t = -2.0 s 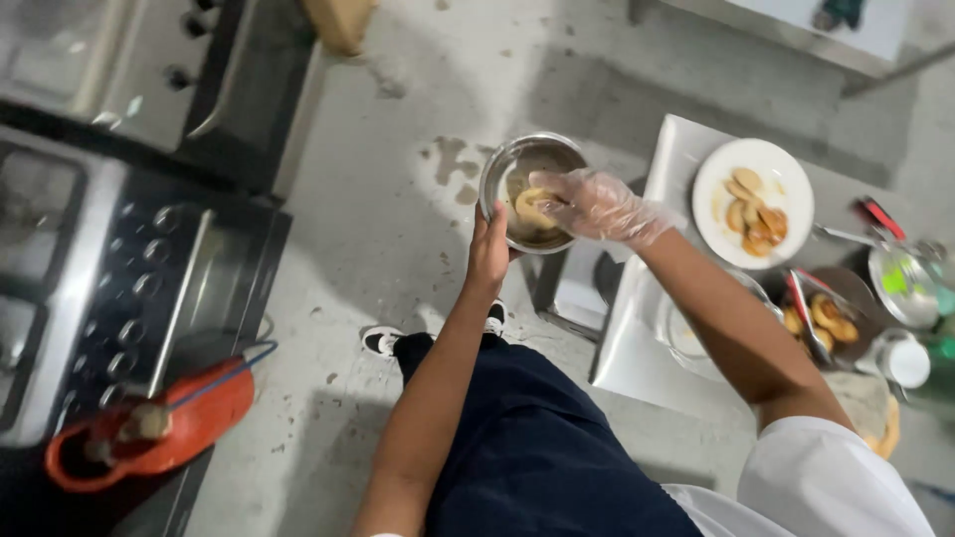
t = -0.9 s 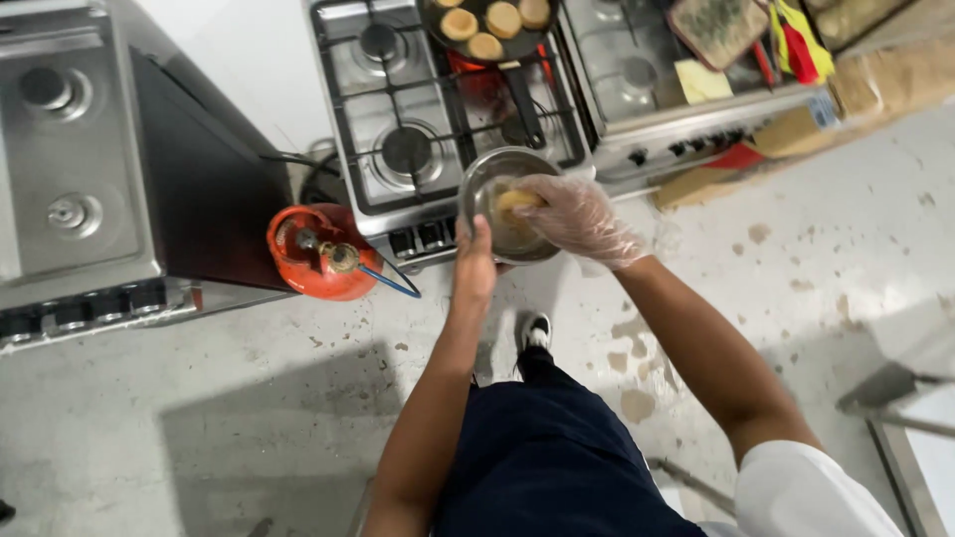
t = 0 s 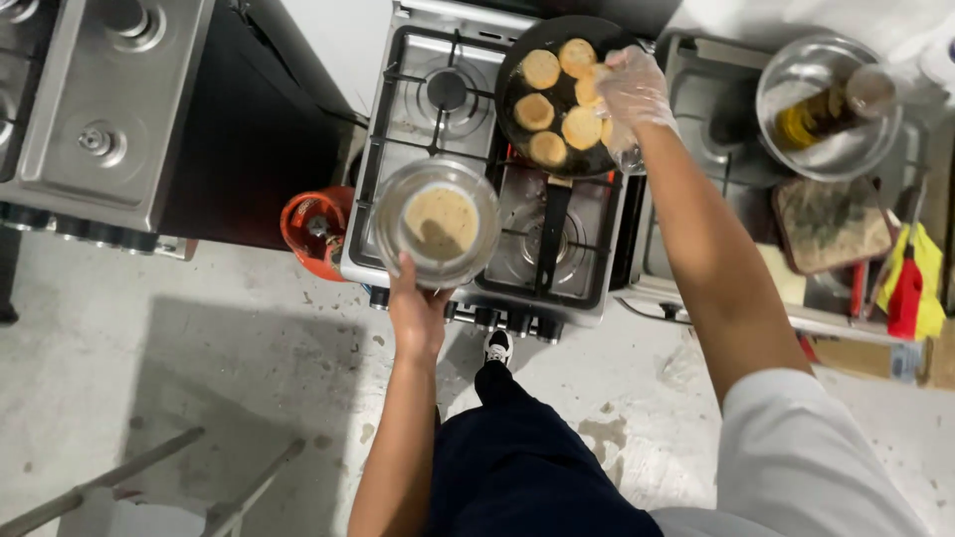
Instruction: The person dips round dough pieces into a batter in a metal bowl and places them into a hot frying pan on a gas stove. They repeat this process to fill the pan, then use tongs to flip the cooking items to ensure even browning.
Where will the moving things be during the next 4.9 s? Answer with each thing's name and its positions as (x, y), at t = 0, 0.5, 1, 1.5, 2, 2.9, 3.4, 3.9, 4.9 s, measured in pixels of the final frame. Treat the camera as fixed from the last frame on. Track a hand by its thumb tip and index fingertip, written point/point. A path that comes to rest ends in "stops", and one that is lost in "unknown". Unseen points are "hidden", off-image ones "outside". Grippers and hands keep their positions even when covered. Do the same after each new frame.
small metal batter bowl: (437, 222) (426, 225) (551, 293) (682, 512) outside outside outside outside hidden
round dough piece: (592, 90) (566, 276) stops
black frying pan: (573, 95) (573, 95) (573, 95) (573, 95) hidden hidden hidden hidden (558, 201)
left hand: (404, 258)/(405, 241) (393, 268)/(392, 252) (495, 280)/(499, 260) (627, 434)/(629, 413) outside outside outside outside (536, 377)/(528, 361)
right hand: (597, 86)/(605, 69) (585, 66)/(599, 82) (636, 247)/(635, 245) (682, 523)/(697, 510) outside outside outside outside outside

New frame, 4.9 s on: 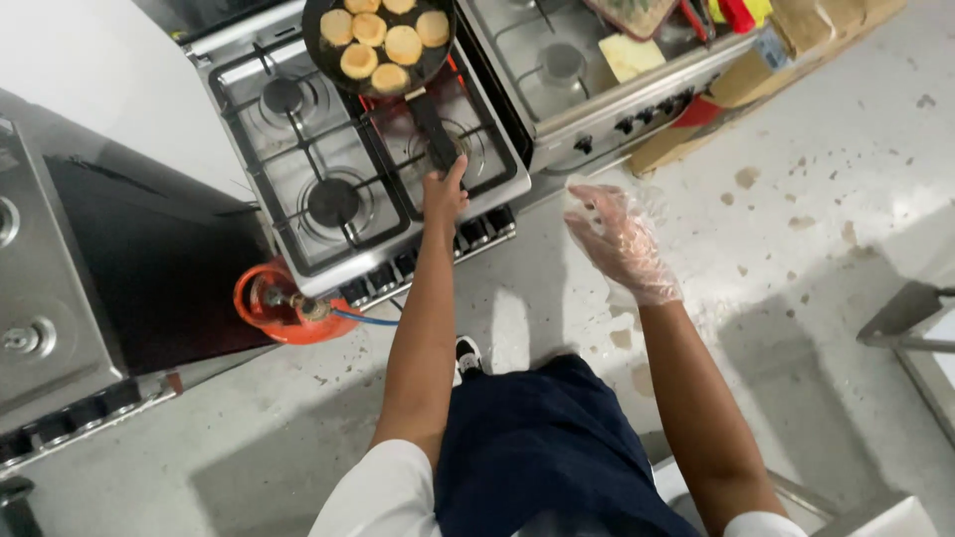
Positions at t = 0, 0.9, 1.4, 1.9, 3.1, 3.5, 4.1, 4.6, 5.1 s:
black frying pan: (379, 33) (396, 19) (395, 20) (389, 8) (404, 8) (401, 6) outside outside (398, 5)
left hand: (458, 158)/(453, 165) (420, 150)/(429, 164) (412, 144)/(429, 159) (427, 144)/(438, 160) (420, 147)/(428, 160) (416, 148)/(428, 159) (466, 137)/(472, 150) (447, 142)/(457, 154) (446, 147)/(457, 158)
right hand: (569, 222)/(576, 189) (636, 82)/(634, 58) (623, 80)/(622, 55) (628, 82)/(627, 59) (627, 80)/(627, 59) (622, 79)/(621, 59) (641, 82)/(641, 60) stops

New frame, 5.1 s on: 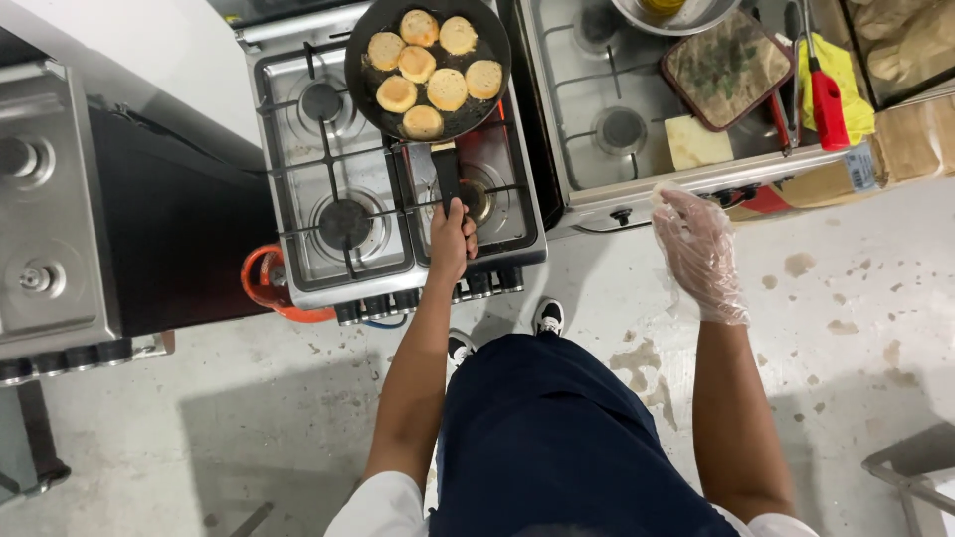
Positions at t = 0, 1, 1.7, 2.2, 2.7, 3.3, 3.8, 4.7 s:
black frying pan: (428, 66) (442, 69) (399, 47) (440, 69) (426, 73) (451, 81) (437, 86) (426, 99)
left hand: (454, 200)/(463, 212) (468, 198)/(478, 210) (436, 186)/(442, 205) (459, 197)/(469, 220) (458, 202)/(472, 220) (469, 214)/(486, 229) (457, 213)/(480, 228) (458, 231)/(459, 239)
right hand: (657, 215)/(666, 194) (646, 221)/(653, 198) (657, 224)/(666, 201) (653, 231)/(661, 209) (636, 215)/(640, 189) (598, 212)/(601, 186) (573, 234)/(582, 211) (622, 214)/(622, 190)

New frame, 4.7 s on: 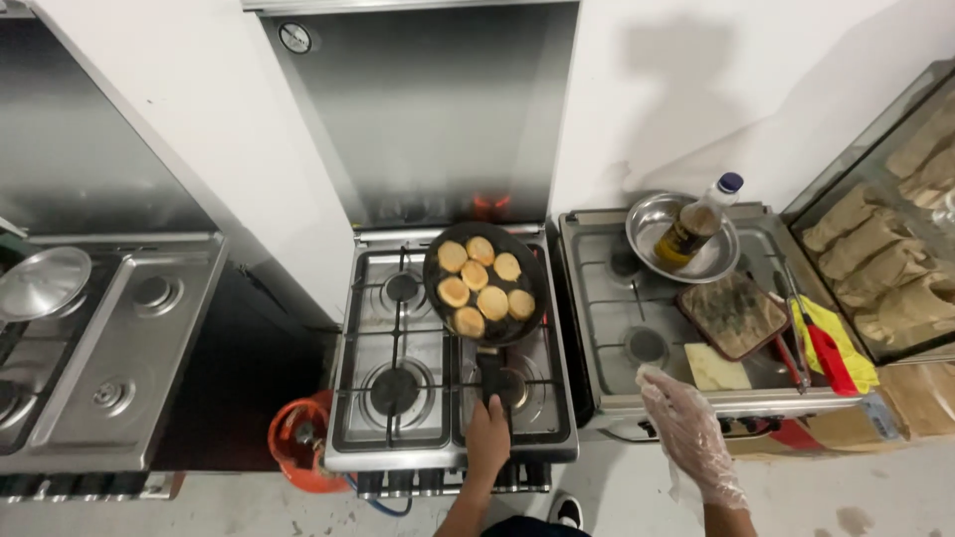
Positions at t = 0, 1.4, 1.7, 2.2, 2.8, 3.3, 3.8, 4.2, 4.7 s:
black frying pan: (485, 283) (504, 284) (495, 283) (504, 292) (497, 312) (505, 293) stops
left hand: (495, 394)/(493, 403) (503, 385)/(514, 402) (500, 388)/(508, 405) (509, 393)/(516, 406) (510, 411)/(514, 425) (503, 409)/(519, 425) (502, 411)/(523, 426) (501, 409)/(506, 414) (505, 401)/(501, 409)
right hand: (648, 391)/(647, 372) (677, 404)/(679, 382) (674, 400)/(675, 379) (657, 389)/(657, 370) (643, 418)/(638, 401) (639, 406)/(639, 381) (636, 403)/(635, 380) (631, 395)/(628, 373) (630, 393)/(619, 376)

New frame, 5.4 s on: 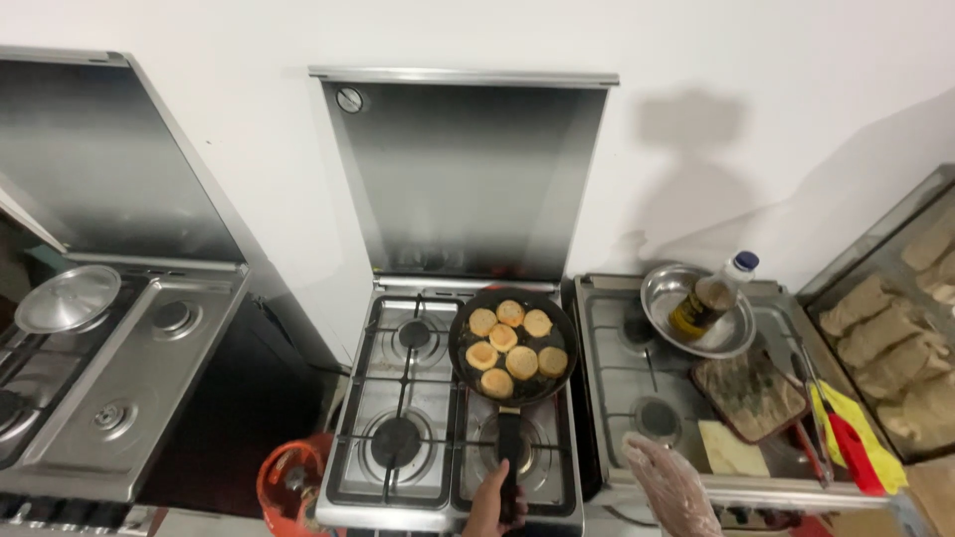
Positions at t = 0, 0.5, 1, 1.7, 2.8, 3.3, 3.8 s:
black frying pan: (513, 346) (515, 352) (504, 349) (496, 326) (503, 345) (502, 341) (491, 346)
left hand: (505, 459)/(514, 484) (507, 465)/(519, 485) (498, 474)/(506, 500) (490, 463)/(486, 477) (500, 457)/(509, 477) (496, 448)/(505, 474) (457, 420)/(449, 417)
right hand: (644, 473)/(629, 449) (640, 487)/(629, 465) (653, 476)/(655, 456) (657, 478)/(658, 458) (662, 478)/(664, 457) (659, 470)/(661, 450) (640, 407)/(648, 405)

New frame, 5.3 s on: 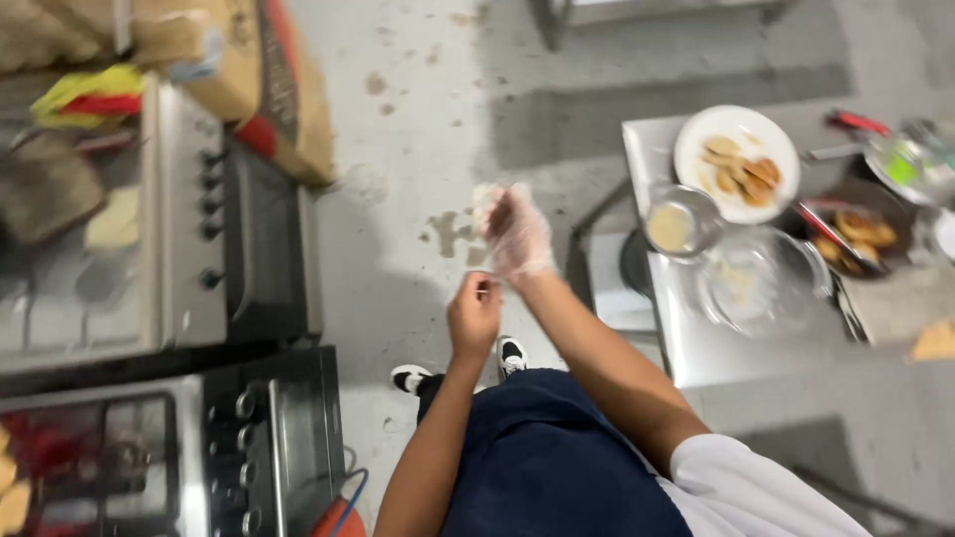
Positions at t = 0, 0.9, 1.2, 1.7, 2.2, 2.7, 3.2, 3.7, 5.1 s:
red-handled metal tongs: (839, 234) (839, 234) (839, 234) (839, 234) (839, 234) (839, 234) (952, 214) outside (403, 284)
left hand: (495, 282)/(490, 280) (662, 292)/(659, 285) (717, 272)/(715, 272) (772, 224)/(767, 225) (916, 265)/(897, 251) (704, 304)/(691, 309) (648, 352)/(642, 356) (728, 309)/(719, 309) (432, 355)/(405, 342)
right hand: (513, 188)/(500, 199) (684, 294)/(676, 297) (739, 286)/(735, 281) (847, 287)/(841, 279) outside (940, 200)/outside (941, 200)/(954, 188) outside (433, 372)/(398, 360)

